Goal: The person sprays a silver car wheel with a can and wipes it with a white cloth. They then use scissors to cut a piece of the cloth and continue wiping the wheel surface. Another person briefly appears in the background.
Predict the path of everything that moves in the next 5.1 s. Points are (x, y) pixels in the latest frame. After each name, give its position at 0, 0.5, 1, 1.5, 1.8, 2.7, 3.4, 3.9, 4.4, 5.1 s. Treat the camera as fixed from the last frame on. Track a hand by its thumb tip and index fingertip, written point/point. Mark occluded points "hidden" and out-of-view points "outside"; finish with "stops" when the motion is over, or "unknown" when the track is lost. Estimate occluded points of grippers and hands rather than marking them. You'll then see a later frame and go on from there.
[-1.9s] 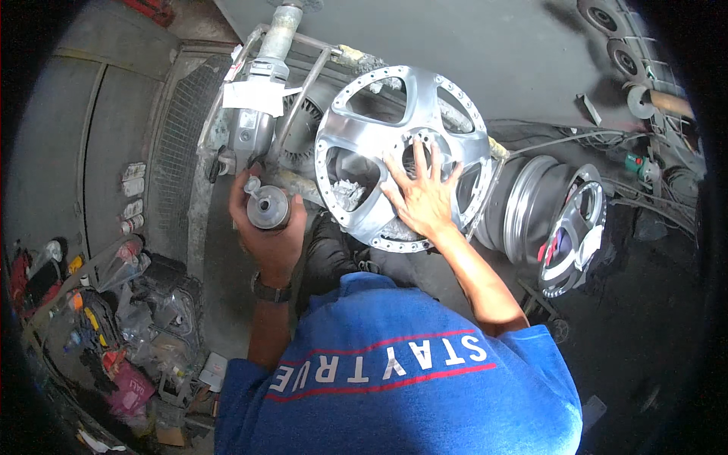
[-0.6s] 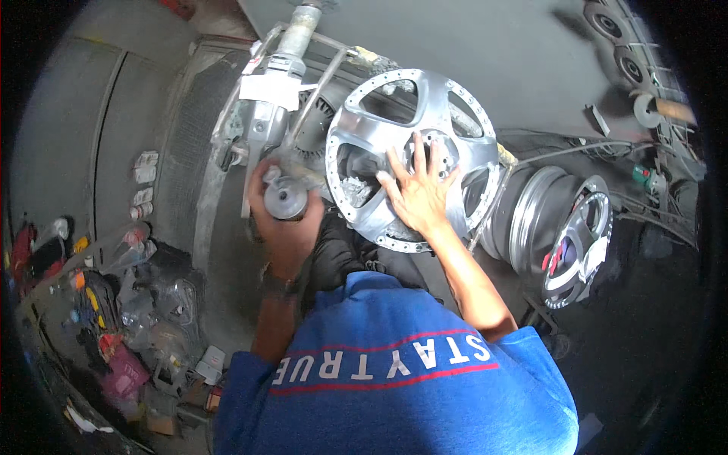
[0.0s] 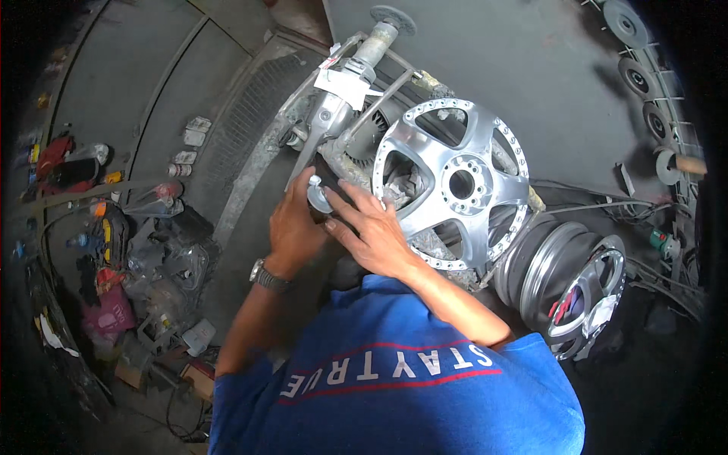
small metal polish can with white flip cap: (320, 199) (298, 208) (262, 198) (282, 197) (293, 201) (303, 200) (304, 198) (305, 198) (299, 202) (297, 204)
left hand: (326, 217)/(310, 170) (284, 211)/(294, 180) (290, 203)/(254, 164) (307, 201)/(276, 165) (316, 204)/(285, 171) (326, 200)/(292, 171) (326, 198)/(291, 169) (327, 198)/(293, 169) (321, 200)/(282, 173) (319, 199)/(280, 176)
right hand: (331, 228)/(330, 192) (304, 212)/(297, 206) (267, 221)/(265, 193) (429, 173)/(443, 154) (428, 183)/(436, 159) (427, 186)/(430, 162) (427, 175)/(435, 152) (426, 174)/(434, 150) (418, 171)/(417, 145) (421, 159)/(416, 134)

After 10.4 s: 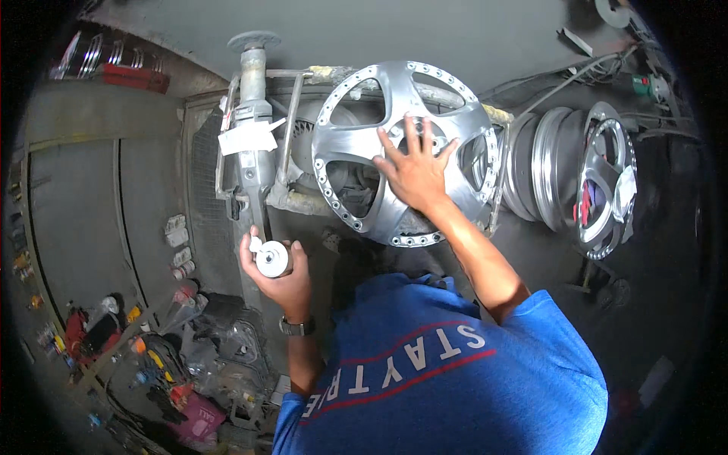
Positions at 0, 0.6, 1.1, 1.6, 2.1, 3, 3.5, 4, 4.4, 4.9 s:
small metal polish can with white flip cap: (273, 259) (284, 249) (283, 247) (283, 248) (288, 245) (296, 240) (296, 263) (277, 309) (275, 328) (271, 335)
left hand: (295, 245)/(245, 235) (307, 237)/(257, 221) (308, 235)/(256, 219) (309, 236)/(258, 219) (314, 235)/(262, 214) (322, 232)/(270, 207) (319, 251)/(271, 232) (299, 297)/(250, 287) (293, 317)/(248, 312) (288, 326)/(246, 323)
right hand: (376, 163)/(378, 133) (411, 134)/(418, 108) (403, 126)/(409, 99) (438, 146)/(443, 123) (441, 141)/(449, 118) (447, 148)/(455, 125) (443, 182)/(444, 156) (402, 214)/(407, 186) (396, 210)/(400, 183) (391, 236)/(386, 213)

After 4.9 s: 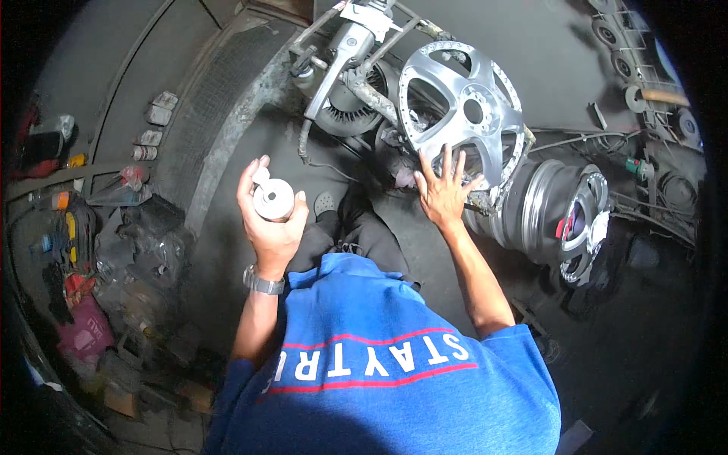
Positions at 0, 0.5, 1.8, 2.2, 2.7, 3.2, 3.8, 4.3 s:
small metal polish can with white flip cap: (273, 199) (259, 221) (268, 202) (169, 210) (57, 182) hidden hidden hidden
left hand: (299, 198)/(255, 164) (286, 214)/(239, 193) (306, 189)/(217, 182) (215, 196)/(154, 184) (66, 168)/(59, 165) unknown
right hand: (419, 176)/(424, 153) (419, 166)/(412, 145) (298, 224)/(245, 159) (192, 222)/(154, 191) (177, 127)/(190, 82) (209, 32)/(228, 8) (226, 8)/outside (241, 35)/(264, 24)

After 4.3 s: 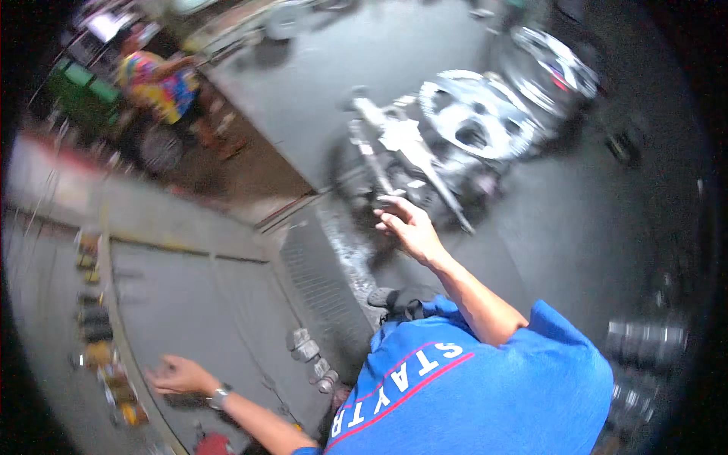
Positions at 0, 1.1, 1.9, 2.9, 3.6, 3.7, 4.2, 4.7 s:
long white cloth: (561, 54) (561, 54) (561, 54) (555, 60) (603, 24) (607, 29) (619, 46) (606, 67)
small white rag: hidden (591, 66) (569, 63) (559, 38) (554, 61) stops
left hand: (162, 355)/(145, 364) (540, 178)/(537, 170) (558, 74)/(555, 65) (549, 32)/(547, 29) (562, 62)/(547, 41) (557, 67)/(545, 46) (614, 35)/(597, 19) (603, 82)/(594, 75)
right hand: (383, 217)/(378, 200) (605, 230)/(598, 227) (642, 206)/(636, 208) (551, 49)/(546, 37) outside unknown

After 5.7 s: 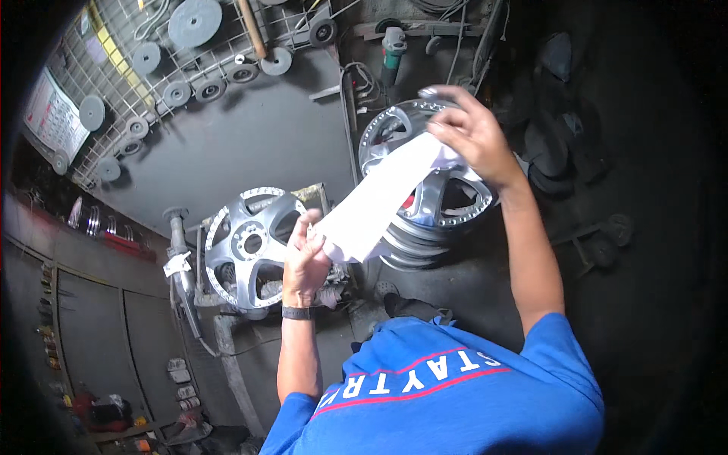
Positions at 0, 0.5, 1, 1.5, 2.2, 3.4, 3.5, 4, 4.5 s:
long white cloth: (375, 199) (386, 261) (488, 246) (557, 278) (561, 202) (518, 133) (513, 121) (498, 125) (527, 117)
slim rotary grinder handpiece: hidden hidden hidden hidden hidden (489, 71) (491, 68) (513, 69) (525, 72)
left hand: (323, 240)/(318, 211) (390, 219)/(379, 204) (469, 281)/(466, 271) (569, 250)/(564, 255) (569, 215)/(570, 205) (512, 94)/(493, 88) (506, 88)/(488, 83) (493, 87)/(480, 82) (516, 80)/(514, 90)
right hand: (430, 133)/(424, 97) (397, 237)/(395, 187) (510, 194)/(517, 164) (570, 296)/(564, 229) (577, 181)/(579, 170) (484, 61)/(483, 42) (490, 60)/(488, 42) (512, 48)/(513, 28) (543, 70)/(538, 61)

